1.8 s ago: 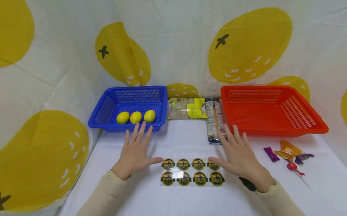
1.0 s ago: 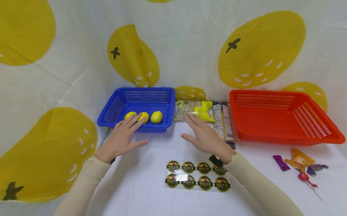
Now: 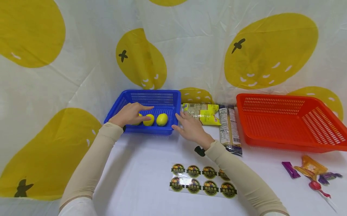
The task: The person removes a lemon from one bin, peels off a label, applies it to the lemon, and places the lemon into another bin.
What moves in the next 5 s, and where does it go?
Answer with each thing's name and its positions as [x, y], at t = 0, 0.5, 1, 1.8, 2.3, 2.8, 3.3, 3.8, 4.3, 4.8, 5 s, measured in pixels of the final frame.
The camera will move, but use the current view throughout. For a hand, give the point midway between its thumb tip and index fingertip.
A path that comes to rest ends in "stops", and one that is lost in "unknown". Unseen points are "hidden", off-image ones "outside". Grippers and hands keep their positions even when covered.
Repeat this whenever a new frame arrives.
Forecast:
yellow lemon: [162, 119] [162, 119] [162, 119] [163, 120] [163, 119] [162, 118] [160, 116] [159, 115] [169, 123] [185, 136] [190, 139]
left hand: [155, 114] [160, 114] [165, 117] [168, 120] [167, 120] [167, 119] [165, 116] [164, 114] [175, 124] [191, 137] [195, 140]

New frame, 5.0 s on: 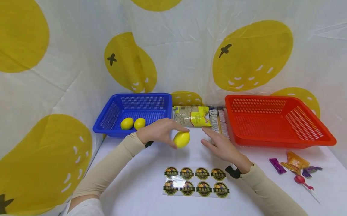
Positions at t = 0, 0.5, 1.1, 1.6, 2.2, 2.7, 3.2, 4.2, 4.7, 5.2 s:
yellow lemon: [182, 139] [190, 143] [190, 145] [192, 144] [192, 143] [192, 144] [192, 142] [192, 143] [189, 154] [189, 154]
left hand: [187, 141] [196, 146] [195, 147] [197, 147] [198, 146] [195, 143] [195, 146] [194, 146] [194, 146] [190, 151]
right hand: [205, 134] [202, 140] [201, 144] [200, 144] [199, 144] [200, 146] [200, 148] [202, 147] [209, 151] [211, 165]

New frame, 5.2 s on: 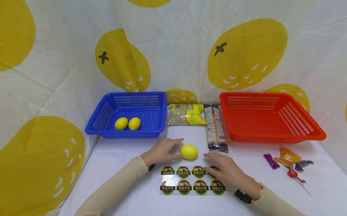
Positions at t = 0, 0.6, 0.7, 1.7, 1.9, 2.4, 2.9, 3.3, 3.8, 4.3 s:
left hand: [186, 149] [184, 155] [183, 156] [175, 168] [175, 169] [176, 171] [176, 171] [175, 171] [175, 172] [174, 174]
right hand: [207, 163] [206, 167] [206, 168] [200, 174] [201, 174] stops

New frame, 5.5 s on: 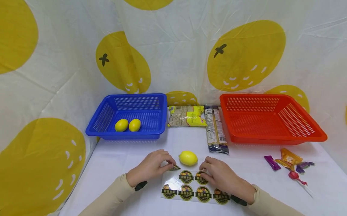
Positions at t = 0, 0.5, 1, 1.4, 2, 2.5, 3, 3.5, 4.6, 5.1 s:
round black and gold label: [174, 168] [174, 165] [173, 163] [175, 161] [175, 160] [179, 156] [184, 153] [187, 154] stops
left hand: [177, 167] [178, 164] [176, 162] [177, 161] [177, 160] [181, 154] [188, 150] [191, 150] [192, 150] [189, 150]
right hand: [204, 175] [196, 161] [191, 159] stops

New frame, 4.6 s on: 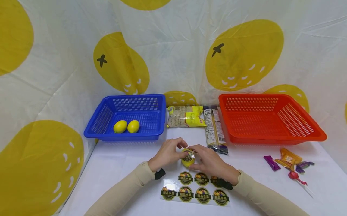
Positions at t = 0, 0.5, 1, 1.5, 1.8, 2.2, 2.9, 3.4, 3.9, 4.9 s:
left hand: [191, 151] [188, 151] [189, 153] [190, 154] [190, 154] [190, 154] [190, 156] [191, 158] [190, 157] [193, 158]

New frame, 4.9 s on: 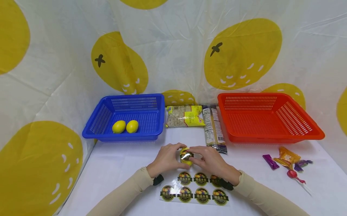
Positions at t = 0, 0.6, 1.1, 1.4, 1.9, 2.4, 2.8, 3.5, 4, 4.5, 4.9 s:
yellow lemon: [187, 157] [186, 157] [187, 156] [187, 153] [194, 145] [204, 132] [214, 122] [239, 115] [255, 117] [263, 118] [266, 122]
round black and gold label: [187, 155] [187, 155] [187, 155] [188, 151] [194, 144] [205, 130] [214, 120] [241, 111] [257, 114] [265, 116] [268, 120]
left hand: [192, 158] [193, 158] [192, 158] [193, 154] [200, 146] [210, 133] [220, 123] [246, 115] [261, 118] [270, 119] [273, 124]
right hand: [191, 156] [191, 156] [196, 152] [211, 145] [254, 130] [279, 133] [280, 138] stops

